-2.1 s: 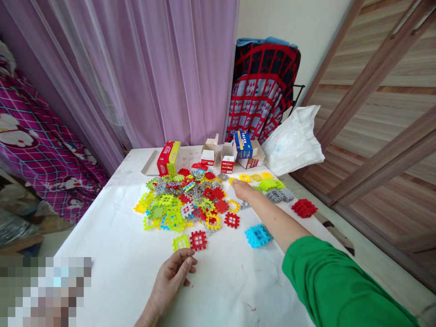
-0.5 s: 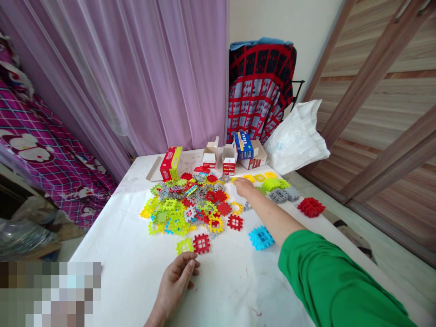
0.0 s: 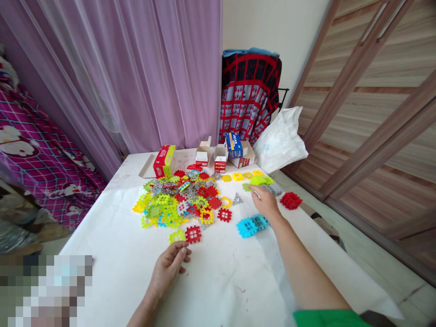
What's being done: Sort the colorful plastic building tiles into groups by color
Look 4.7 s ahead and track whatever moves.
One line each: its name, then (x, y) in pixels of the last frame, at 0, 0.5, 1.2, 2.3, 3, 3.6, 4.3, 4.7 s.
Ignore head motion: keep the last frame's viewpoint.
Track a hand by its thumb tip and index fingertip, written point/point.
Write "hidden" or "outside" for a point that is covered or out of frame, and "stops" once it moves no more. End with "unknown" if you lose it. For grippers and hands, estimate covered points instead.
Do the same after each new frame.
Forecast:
red window tile: (193, 234) (193, 234) (193, 234) (185, 227) (195, 236) (190, 242) (193, 249) (198, 240)
left hand: (188, 248)/(188, 247) (190, 250)/(189, 247) (186, 252)/(186, 248) (181, 229)/(182, 235) (191, 239)/(191, 248) (186, 236)/(186, 233) (189, 240)/(190, 240) (194, 244)/(192, 244)
right hand: (253, 193)/(247, 188) (258, 226)/(252, 223) (202, 238)/(197, 241) (204, 237)/(201, 224) (201, 246)/(198, 224) (199, 248)/(199, 243) (199, 248)/(192, 240) (203, 242)/(200, 227)

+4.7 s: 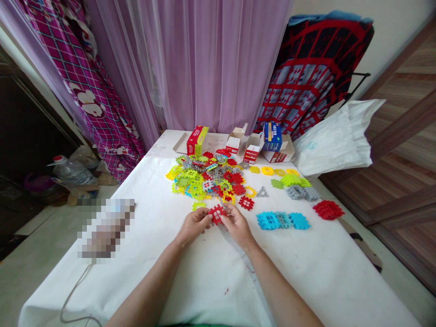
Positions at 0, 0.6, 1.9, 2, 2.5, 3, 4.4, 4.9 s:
red window tile: (217, 214) (223, 216) (329, 206) stops
red window tile: (246, 203) (246, 203) (246, 203) (246, 203) (246, 203) (244, 201) (240, 214) (249, 206)
left hand: (215, 216)/(212, 216) (214, 215)/(212, 216) (209, 207)/(209, 209) stops
right hand: (222, 217)/(221, 205) (228, 222)/(224, 206) (340, 206)/(325, 192) (329, 201)/(314, 190) (249, 206)/(246, 204) (249, 199)/(244, 199) (246, 220)/(237, 209) (255, 214)/(249, 202)

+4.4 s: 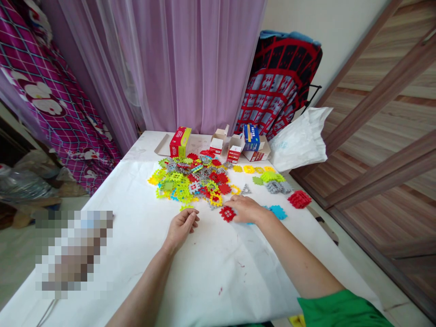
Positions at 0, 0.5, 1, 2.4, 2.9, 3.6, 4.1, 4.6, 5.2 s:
red window tile: (228, 213) (235, 204) (310, 191) (300, 197) stops
left hand: (199, 213)/(199, 214) (199, 213)/(198, 214) (200, 212)/(199, 213) (200, 214)/(198, 214) (200, 217)/(199, 217) (197, 218)/(197, 218) (197, 214)/(198, 215) (199, 216)/(202, 218) (196, 194)/(198, 189)
right hand: (233, 218)/(224, 208) (241, 212)/(235, 200) (316, 196)/(306, 188) (214, 217)/(205, 216) (215, 220)/(208, 218) (218, 221)/(210, 219) (217, 200)/(212, 196) (219, 191)/(216, 188) (220, 191)/(216, 188)

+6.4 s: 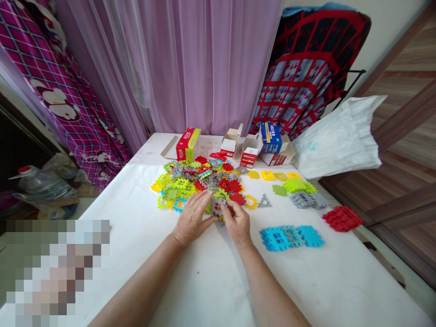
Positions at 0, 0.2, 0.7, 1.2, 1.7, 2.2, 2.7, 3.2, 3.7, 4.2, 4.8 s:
gray window tile: (218, 206) (224, 204) (218, 210) (215, 202) (220, 207) (308, 192) (304, 195) (305, 196) stops
left hand: (215, 216)/(214, 194) (212, 213)/(215, 202) (213, 212)/(215, 203) (212, 204)/(205, 204) (219, 210)/(215, 216) (208, 208)/(212, 212) (209, 207)/(211, 212) (209, 206)/(211, 213) (210, 206)/(211, 212) (204, 206)/(208, 214) (192, 226)/(188, 214)
right hand: (223, 206)/(221, 203) (231, 201)/(227, 197) (222, 207)/(219, 202) (219, 211)/(219, 195) (218, 214)/(219, 195) (312, 199)/(303, 184) (315, 201)/(300, 188) (303, 199)/(290, 199) (307, 198)/(292, 197) (252, 207)/(239, 199) (226, 219)/(220, 213)

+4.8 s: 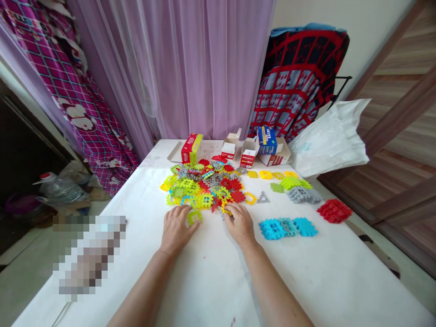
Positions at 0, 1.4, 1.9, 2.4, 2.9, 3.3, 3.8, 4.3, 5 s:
lime green square frame tile: (194, 217) (209, 210) (206, 213) (203, 216) (206, 218) (206, 221) (209, 219) stops
left hand: (198, 219)/(194, 209) (206, 219)/(205, 220) (201, 213)/(200, 217) (199, 211)/(198, 214) (201, 213)/(198, 213) (202, 214)/(200, 213) (205, 222)/(204, 211) (206, 224)/(205, 212) (207, 225)/(205, 214)
right hand: (228, 213)/(222, 208) (212, 214)/(215, 214) (207, 222)/(210, 223) (211, 221)/(211, 209) (211, 224)/(210, 205) (210, 232)/(207, 210) (212, 229)/(210, 211) stops

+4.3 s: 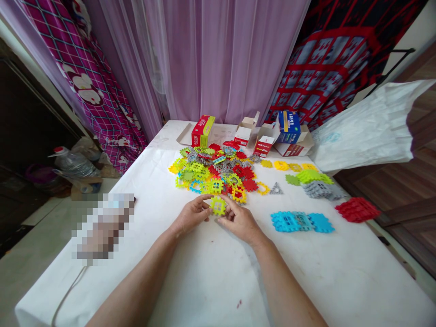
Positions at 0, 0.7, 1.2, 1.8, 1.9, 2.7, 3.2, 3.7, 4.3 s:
left hand: (216, 210)/(214, 198) (217, 211)/(215, 200) (213, 206)/(212, 196) (211, 203)/(208, 193) (211, 203)/(208, 193) (210, 203)/(208, 194) (214, 205)/(211, 194) (218, 209)/(215, 199) (218, 209)/(216, 199)
right hand: (221, 219)/(218, 196) (223, 217)/(219, 197) (226, 216)/(223, 195) (228, 209)/(226, 200) (231, 205)/(230, 204) (244, 194)/(246, 195) (241, 195)/(240, 194) (222, 215)/(221, 193) (223, 214)/(222, 195)

